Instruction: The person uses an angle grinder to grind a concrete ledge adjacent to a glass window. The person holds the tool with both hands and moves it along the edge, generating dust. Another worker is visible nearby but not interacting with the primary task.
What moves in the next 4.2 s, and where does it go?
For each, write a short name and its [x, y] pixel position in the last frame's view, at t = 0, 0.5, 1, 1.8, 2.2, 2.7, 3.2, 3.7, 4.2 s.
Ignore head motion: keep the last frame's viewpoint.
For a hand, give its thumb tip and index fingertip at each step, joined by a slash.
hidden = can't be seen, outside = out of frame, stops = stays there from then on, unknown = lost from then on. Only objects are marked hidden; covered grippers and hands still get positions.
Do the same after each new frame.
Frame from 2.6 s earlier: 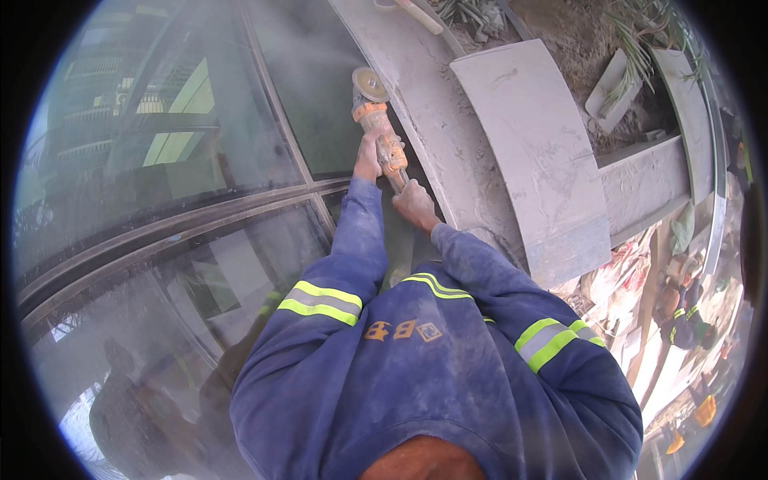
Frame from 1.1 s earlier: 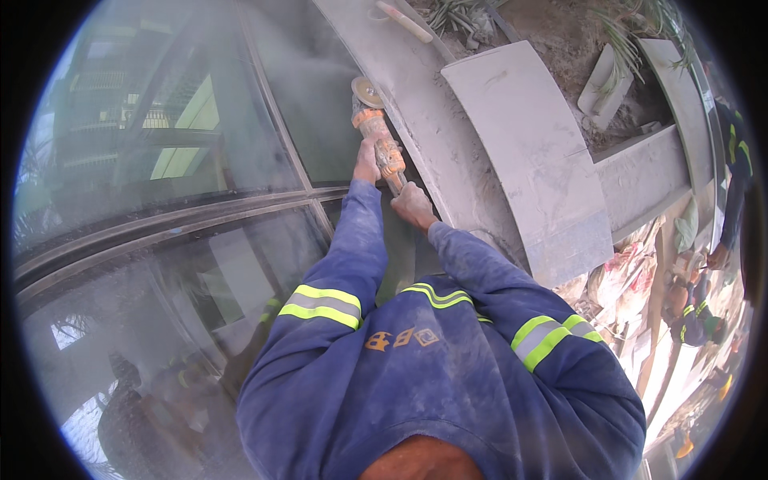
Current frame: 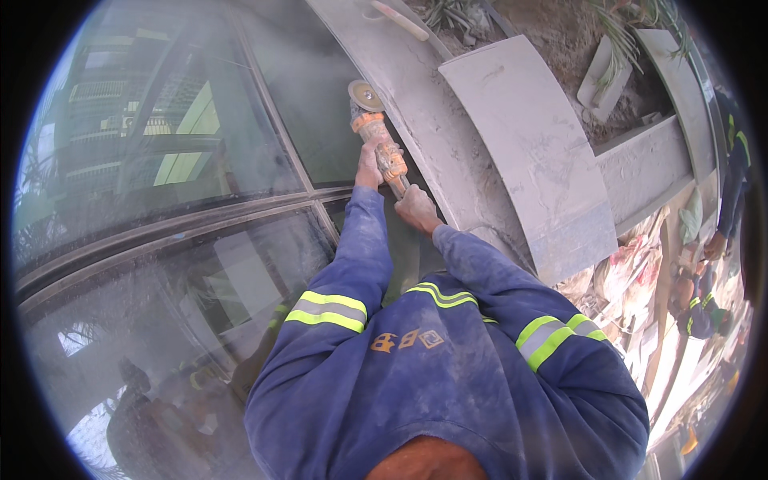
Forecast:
left hand: [382, 135]/[386, 138] [382, 140]/[388, 142] [381, 138]/[387, 139] [384, 144]/[391, 146] [388, 134]/[390, 136] [389, 144]/[392, 145] [391, 138]/[395, 139] [390, 144]/[397, 145] [390, 149]/[396, 149]
right hand: [404, 201]/[409, 198] [401, 206]/[410, 201] [404, 204]/[411, 200] [404, 211]/[413, 205] [403, 202]/[414, 197] [407, 212]/[418, 207] [406, 205]/[417, 200] [410, 211]/[420, 206] [408, 216]/[420, 209]

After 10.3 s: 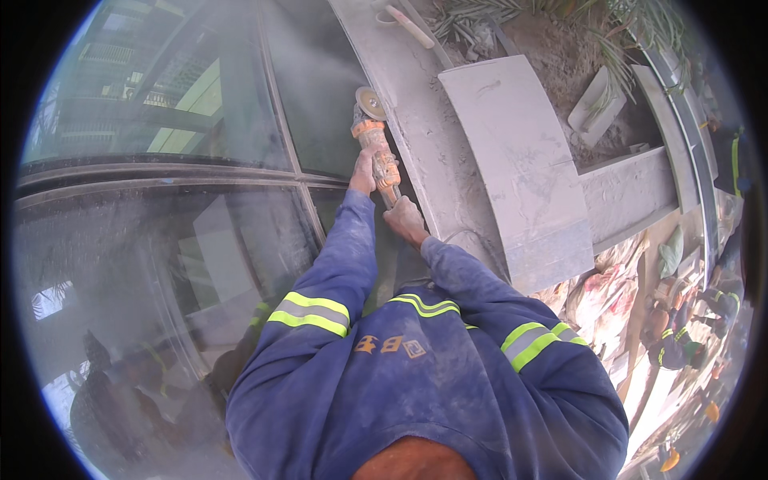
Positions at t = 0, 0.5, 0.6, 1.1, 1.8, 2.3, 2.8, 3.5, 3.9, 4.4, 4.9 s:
orange angle grinder: [376, 145] [375, 152] [376, 152] [363, 138] [502, 125] [536, 132] [539, 129] [539, 135] [538, 137] stops
left hand: [380, 144]/[384, 147] [382, 153]/[385, 155] [382, 153]/[385, 156] [369, 140]/[374, 142] [485, 141]/[472, 140] [439, 200]/[419, 200] [441, 189]/[423, 191] [446, 201]/[430, 202] stops
right hand: [391, 212]/[399, 208] [391, 221]/[401, 216] [392, 222]/[402, 217] [386, 207]/[395, 201] [494, 204]/[495, 209] [521, 205]/[521, 210] [522, 195]/[523, 203] [527, 208]/[527, 216] stops

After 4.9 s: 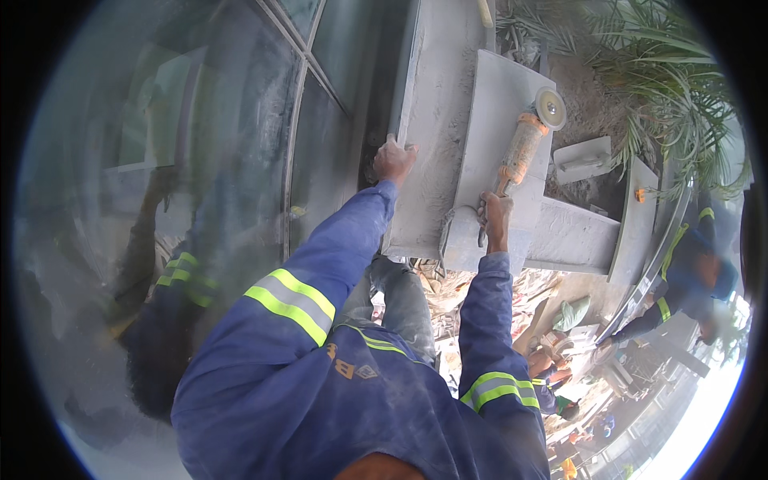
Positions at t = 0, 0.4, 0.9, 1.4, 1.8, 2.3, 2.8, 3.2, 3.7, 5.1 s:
orange angle grinder: [524, 140] [524, 139] [510, 132] [399, 80] [379, 68] [380, 65] [382, 66] [384, 66] stops
left hand: [415, 148]/[395, 143] [418, 147]/[391, 142] [445, 148]/[428, 138] [410, 90]/[408, 88] [391, 81]/[387, 80] [393, 80]/[390, 76] [395, 80]/[390, 76] [396, 81]/[390, 78] [393, 81]/[392, 80] [394, 79]/[398, 81]
right hand: [485, 192]/[484, 199] [484, 189]/[483, 195] [468, 191]/[467, 199] [375, 159]/[380, 163] [360, 140]/[380, 136] [359, 134]/[378, 132] unknown

